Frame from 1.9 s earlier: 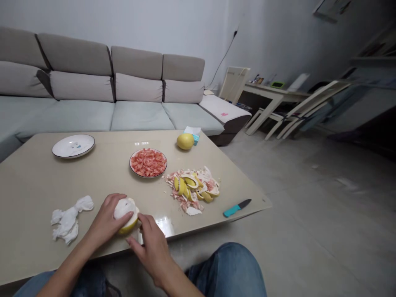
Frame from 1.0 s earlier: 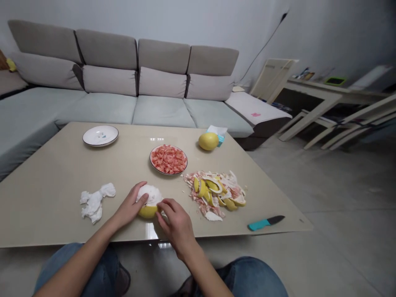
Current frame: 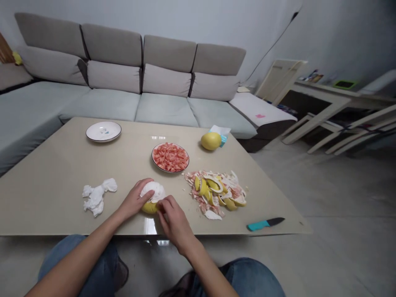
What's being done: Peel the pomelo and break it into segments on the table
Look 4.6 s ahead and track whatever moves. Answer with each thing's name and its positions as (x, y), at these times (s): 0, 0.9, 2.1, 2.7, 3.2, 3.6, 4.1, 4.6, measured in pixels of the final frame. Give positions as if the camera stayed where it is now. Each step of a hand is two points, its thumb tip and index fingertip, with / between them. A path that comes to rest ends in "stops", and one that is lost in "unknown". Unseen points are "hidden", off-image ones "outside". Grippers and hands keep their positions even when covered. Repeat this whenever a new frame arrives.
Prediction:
partly peeled pomelo: (152, 198) (159, 203) (158, 203) (158, 203) (155, 202) (155, 201) (150, 201) (148, 199)
left hand: (152, 190)/(153, 181) (160, 202)/(157, 187) (158, 200)/(159, 188) (158, 199)/(159, 188) (155, 198)/(156, 186) (154, 202)/(161, 192) (150, 195)/(153, 185) (150, 195)/(153, 185)
right hand: (161, 210)/(155, 208) (160, 209)/(168, 197) (164, 211)/(165, 199) (170, 209)/(167, 200) (171, 204)/(165, 200) (164, 207)/(161, 211) (166, 203)/(157, 210) (203, 187)/(208, 175)

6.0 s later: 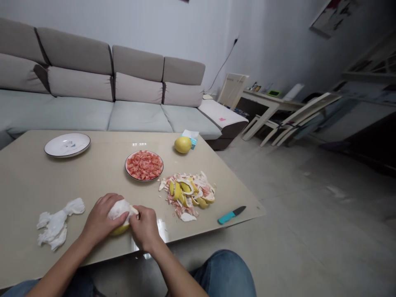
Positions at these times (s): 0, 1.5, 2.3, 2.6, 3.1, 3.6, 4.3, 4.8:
partly peeled pomelo: (121, 217) (114, 222) (112, 223) (112, 223) (109, 224) (109, 223) (109, 224) (106, 217)
wide strip of pomelo peel: hidden (129, 223) (127, 218) (131, 217) (127, 207) (160, 185) (183, 183) (183, 183)
left hand: (125, 211)/(123, 200) (117, 223)/(119, 207) (114, 225)/(118, 209) (113, 225)/(117, 209) (110, 225)/(115, 210) (109, 224)/(114, 209) (111, 224)/(115, 209) (101, 210)/(107, 196)
right hand: (134, 216)/(127, 217) (128, 225)/(121, 216) (126, 222)/(122, 220) (128, 219)/(123, 217) (128, 208)/(125, 205) (164, 190)/(159, 182) (171, 206)/(165, 196) (118, 230)/(118, 213)

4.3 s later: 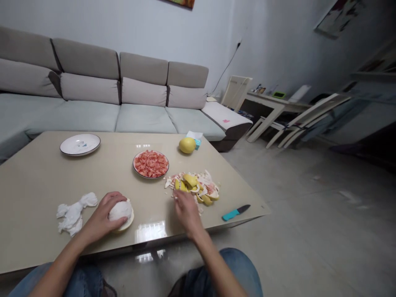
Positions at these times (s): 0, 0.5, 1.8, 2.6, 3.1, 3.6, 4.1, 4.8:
partly peeled pomelo: (121, 214) (119, 209) (129, 205) (130, 204) (131, 204) (130, 203) (120, 213) (119, 214)
left hand: (124, 215)/(126, 202) (115, 202)/(119, 190) (128, 205)/(129, 191) (131, 204)/(130, 190) (131, 205)/(131, 190) (130, 202)/(130, 189) (124, 208)/(125, 196) (123, 208)/(126, 201)
right hand: (178, 201)/(172, 192) (130, 220)/(129, 206) (133, 212)/(139, 210) (138, 210)/(141, 200) (142, 209)/(141, 202) (144, 203)/(139, 207) (131, 222)/(131, 211) (131, 214)/(129, 211)

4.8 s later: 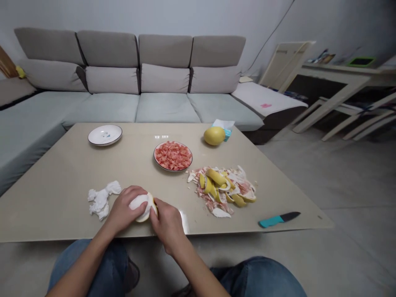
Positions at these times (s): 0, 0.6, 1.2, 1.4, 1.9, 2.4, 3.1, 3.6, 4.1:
narrow strip of pomelo peel: (153, 205) (163, 202) (227, 179) hidden hidden hidden hidden hidden hidden
left hand: (145, 200)/(148, 194) (141, 201)/(145, 195) (140, 208)/(145, 195) (142, 200)/(145, 188) (142, 201)/(143, 182) (145, 194)/(146, 183) (147, 195)/(147, 185) stops
right hand: (153, 208)/(150, 204) (165, 204)/(160, 199) (226, 181)/(222, 172) (187, 208)/(183, 199) (155, 209)/(156, 194) (153, 211)/(154, 202) (154, 207)/(157, 208) (158, 207)/(157, 209) (160, 203)/(155, 202)

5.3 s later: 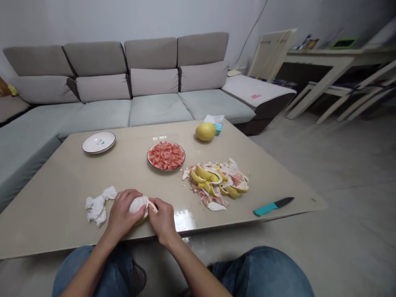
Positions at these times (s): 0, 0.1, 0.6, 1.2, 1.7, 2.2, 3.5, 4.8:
partly peeled pomelo: (139, 208) (139, 207) (136, 209) (134, 215) (134, 214) (135, 210) (124, 218) (130, 206)
curved piece of pomelo peel: (152, 206) (153, 203) (150, 204) (145, 203) (145, 203) (150, 207) hidden hidden
left hand: (143, 203)/(143, 196) (143, 203)/(142, 197) (139, 207)/(140, 200) (136, 215)/(139, 206) (135, 215)/(138, 207) (137, 213)/(138, 198) (127, 217)/(125, 202) (120, 202)/(121, 190)
right hand: (151, 204)/(146, 200) (152, 202)/(147, 199) (149, 205)/(143, 200) (147, 207)/(141, 203) (147, 208)/(139, 206) (149, 210)/(142, 205) (177, 188)/(169, 183) (147, 207)/(143, 195)

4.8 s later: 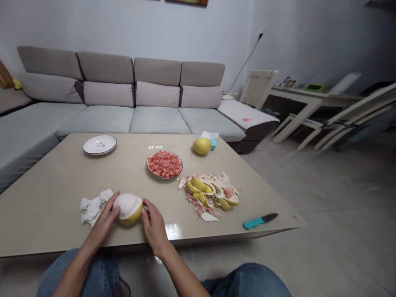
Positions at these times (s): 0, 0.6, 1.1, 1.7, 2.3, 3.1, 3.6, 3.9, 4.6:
partly peeled pomelo: (128, 209) (136, 214) (140, 213) stops
left hand: (119, 204)/(120, 192) (132, 205)/(130, 200) (134, 206)/(136, 195) (140, 210)/(141, 197) (140, 211)/(139, 197) (142, 212)/(141, 199) (139, 209)/(137, 197) (139, 210)/(136, 197) (143, 212)/(139, 196)
right hand: (145, 211)/(142, 199) (152, 217)/(146, 207) (141, 220)/(148, 214) (151, 216)/(154, 211) (153, 216)/(151, 211) (155, 215)/(153, 217) (191, 197)/(186, 190) (159, 216)/(155, 208) (153, 214)/(153, 216)

